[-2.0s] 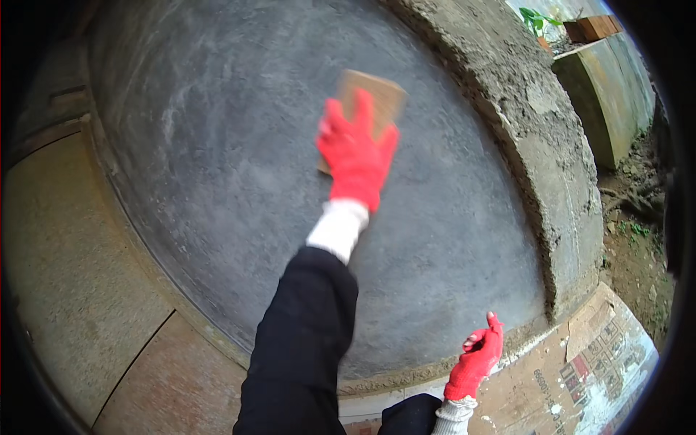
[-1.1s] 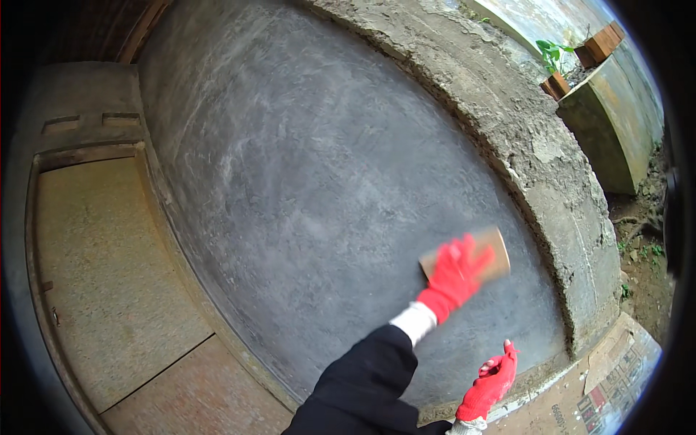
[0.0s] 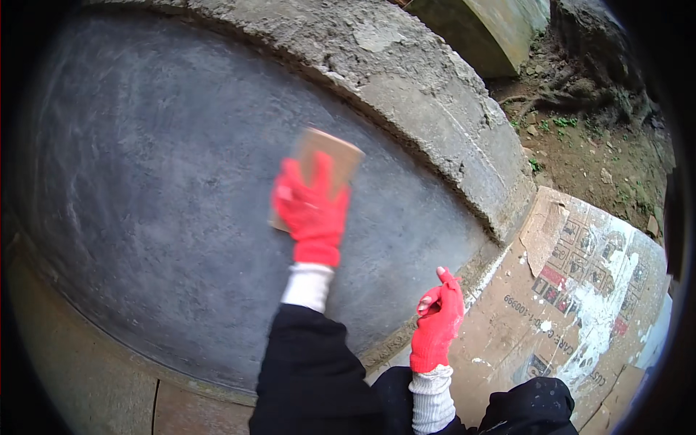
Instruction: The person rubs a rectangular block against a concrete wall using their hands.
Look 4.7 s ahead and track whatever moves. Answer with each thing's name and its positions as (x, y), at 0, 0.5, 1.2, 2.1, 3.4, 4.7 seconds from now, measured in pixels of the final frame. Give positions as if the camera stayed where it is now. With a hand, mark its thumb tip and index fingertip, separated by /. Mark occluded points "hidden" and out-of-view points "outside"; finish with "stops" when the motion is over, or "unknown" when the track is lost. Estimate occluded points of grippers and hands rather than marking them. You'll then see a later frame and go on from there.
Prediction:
rectangular wooden sanding block: (318, 181) (338, 194) (411, 258) (353, 220) (199, 194) (324, 254)
left hand: (339, 190)/(320, 159) (363, 196)/(344, 170) (413, 253)/(429, 238) (382, 230)/(380, 205) (236, 187)/(197, 174) (342, 250)/(318, 237)
right hand: (444, 282)/(437, 266) (462, 283)/(458, 266) (477, 280)/(476, 261) (506, 280)/(505, 261) (467, 277)/(461, 265) (335, 274)/(343, 244)

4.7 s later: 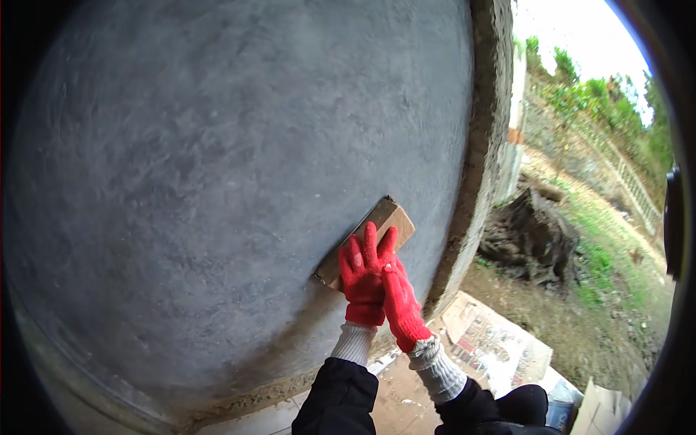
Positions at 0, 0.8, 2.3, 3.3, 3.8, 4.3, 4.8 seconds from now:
rectangular wooden sanding block: (368, 244) (402, 199) (381, 296) (324, 45) (417, 18) (379, 1) (138, 247)
left hand: (389, 250)/(388, 224) (387, 229)/(383, 206) (213, 314)/(139, 242) (121, 393)/(82, 331) (137, 379)/(103, 324) (120, 395)/(88, 365) (109, 408)/(80, 383)
right hand: (390, 266)/(391, 245) (389, 207)/(428, 177) (363, 309)/(383, 280) (300, 76)/(324, 34) outside outside (180, 256)/(117, 237)

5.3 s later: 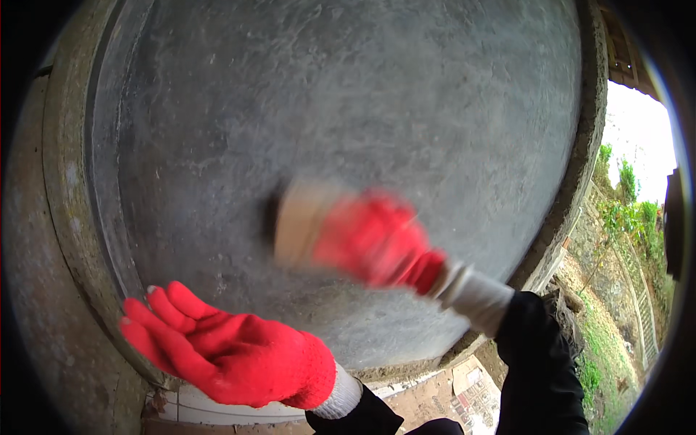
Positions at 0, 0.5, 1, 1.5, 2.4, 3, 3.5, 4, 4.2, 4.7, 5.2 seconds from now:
rectangular wooden sanding block: (332, 226) (476, 100) (523, 131) (387, 246) (512, 229) (493, 282) (449, 288) (379, 240) (369, 221) (357, 228) (301, 210)
left hand: (174, 355)/(131, 306) (131, 372)/(100, 357) (114, 377)/(86, 360) (165, 306)/(146, 263) (157, 289)/(142, 258) (241, 281)/(194, 241) (405, 265)/(388, 232) (395, 260)/(369, 225) (389, 217)/(369, 166) (367, 229)/(377, 184) (310, 224)/(315, 164)
right hand: (350, 251)/(340, 218) (446, 121)/(473, 90) (502, 145)/(528, 134) (398, 267)/(399, 235) (493, 222)/(524, 215) (482, 278)/(510, 278) (430, 309)/(457, 290) (387, 287)/(400, 255) (392, 265)/(401, 232) (365, 284)/(376, 253) (413, 275)/(428, 256)

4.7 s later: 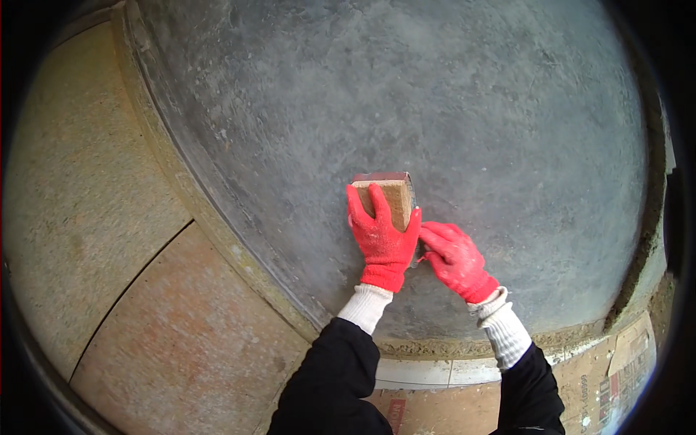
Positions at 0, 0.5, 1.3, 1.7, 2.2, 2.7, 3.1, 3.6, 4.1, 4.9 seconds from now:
rectangular wooden sanding block: (384, 214) (345, 219) (325, 176) (432, 283) (427, 315) (390, 282) (321, 216) (305, 221) (326, 273) (253, 179)
left hand: (413, 206)/(369, 180) (372, 220)/(325, 193) (364, 192)/(317, 174) (440, 287)/(420, 267) (440, 308)/(413, 295) (420, 285)/(374, 272) (350, 217)/(301, 216) (332, 222)/(290, 213) (349, 270)/(312, 260) (268, 175)/(233, 178)
right hand: (433, 253)/(422, 224) (496, 228)/(494, 204) (495, 232)/(492, 208) (497, 228)/(496, 204) (490, 226)/(491, 203) (495, 226)/(495, 202) (499, 226)/(497, 202) (509, 221)/(512, 193) (483, 211)/(491, 184) (478, 212)/(483, 187)

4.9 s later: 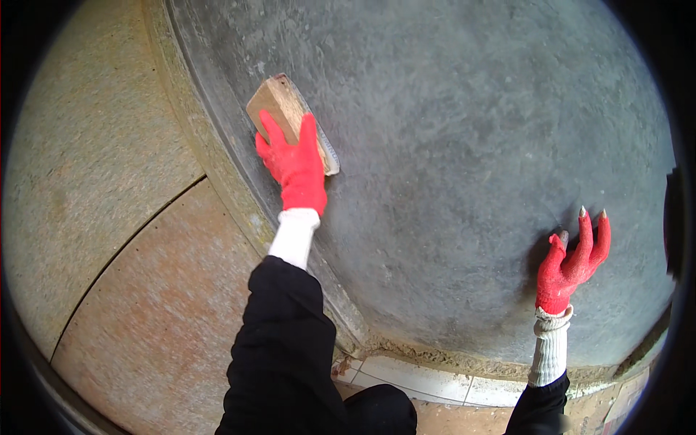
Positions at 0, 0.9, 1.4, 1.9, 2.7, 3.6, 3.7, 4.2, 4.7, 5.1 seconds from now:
rectangular wooden sanding block: (291, 128) (298, 140) (354, 281) (358, 286) (371, 300) (376, 312) (383, 326) (385, 321) (460, 294) (381, 279)
left hand: (313, 125)/(264, 123) (320, 132)/(268, 114) (375, 275)/(335, 264) (386, 291)/(344, 278) (394, 300)/(353, 292) (406, 314)/(369, 308) (407, 327)/(370, 321) (408, 322)/(373, 315) (472, 304)/(459, 290) (416, 287)/(372, 277)
right hand: (568, 231)/(585, 206) (559, 235)/(567, 209) (564, 229)/(572, 202) (572, 226)/(578, 201) (584, 231)/(589, 205) (589, 230)/(583, 215) (582, 232)/(575, 217) (585, 234)/(580, 217) (589, 230)/(585, 215) (462, 330)/(460, 306)

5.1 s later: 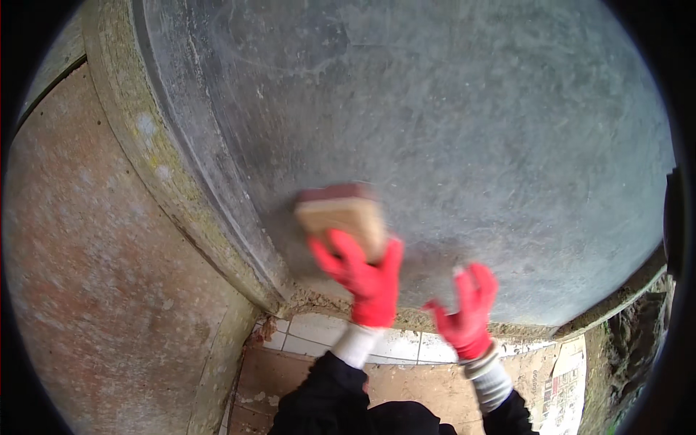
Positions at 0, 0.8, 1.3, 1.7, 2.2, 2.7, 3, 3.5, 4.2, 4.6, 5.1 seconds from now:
rectangular wooden sanding block: (343, 225) (524, 243) (481, 229) (586, 263) (580, 298) (559, 318) (600, 241) (616, 240) (601, 272) (620, 248) (578, 293)
left hand: (388, 238)/(331, 222) (382, 276)/(379, 245) (430, 254)/(416, 206) (491, 237)/(504, 198) (580, 185)/(601, 167) (565, 176)/(582, 157) (558, 167)/(575, 149) (563, 162)/(581, 147) (558, 166)/(579, 151) (576, 175)/(594, 173) (578, 177)/(597, 179)
right hand: (443, 292)/(454, 267) (492, 267)/(544, 253) (473, 258)/(477, 236) (562, 258)/(595, 272) (576, 286)/(585, 306) (560, 304)/(562, 323) (574, 254)/(609, 255) (593, 244)/(624, 255) (589, 260)/(609, 278) (608, 237)/(628, 254) (575, 277)/(585, 299)

